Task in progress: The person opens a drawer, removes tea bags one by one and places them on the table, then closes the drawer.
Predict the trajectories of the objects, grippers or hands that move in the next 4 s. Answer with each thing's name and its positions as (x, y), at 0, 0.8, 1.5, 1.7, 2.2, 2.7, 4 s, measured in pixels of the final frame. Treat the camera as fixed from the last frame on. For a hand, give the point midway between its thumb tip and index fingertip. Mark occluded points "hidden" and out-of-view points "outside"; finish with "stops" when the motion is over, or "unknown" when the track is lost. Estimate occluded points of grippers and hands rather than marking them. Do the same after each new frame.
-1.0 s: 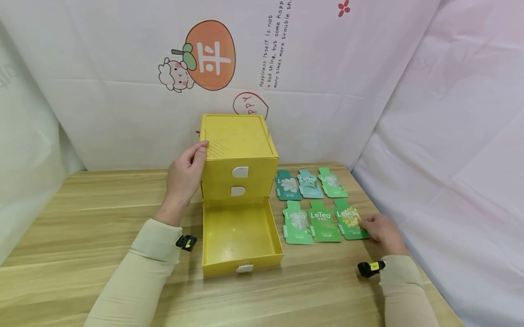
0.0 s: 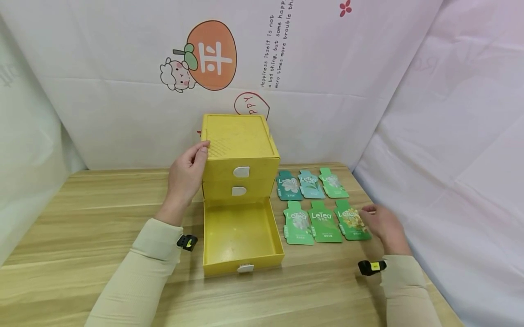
right hand: (368, 211) (335, 194) (295, 207) (283, 213) (259, 235) (247, 254) (253, 265)

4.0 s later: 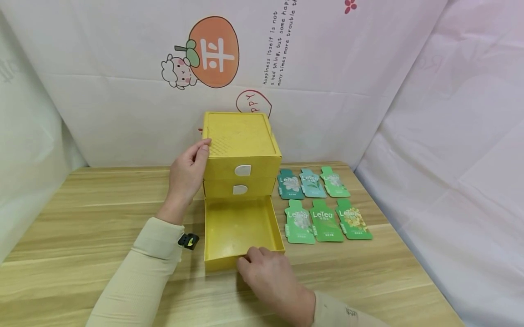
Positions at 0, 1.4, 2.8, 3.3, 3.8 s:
yellow plastic drawer with white handle: (242, 234) (241, 222) (240, 213) (239, 209) (238, 206)
right hand: (254, 265) (251, 239) (248, 220) (247, 215) (245, 210)

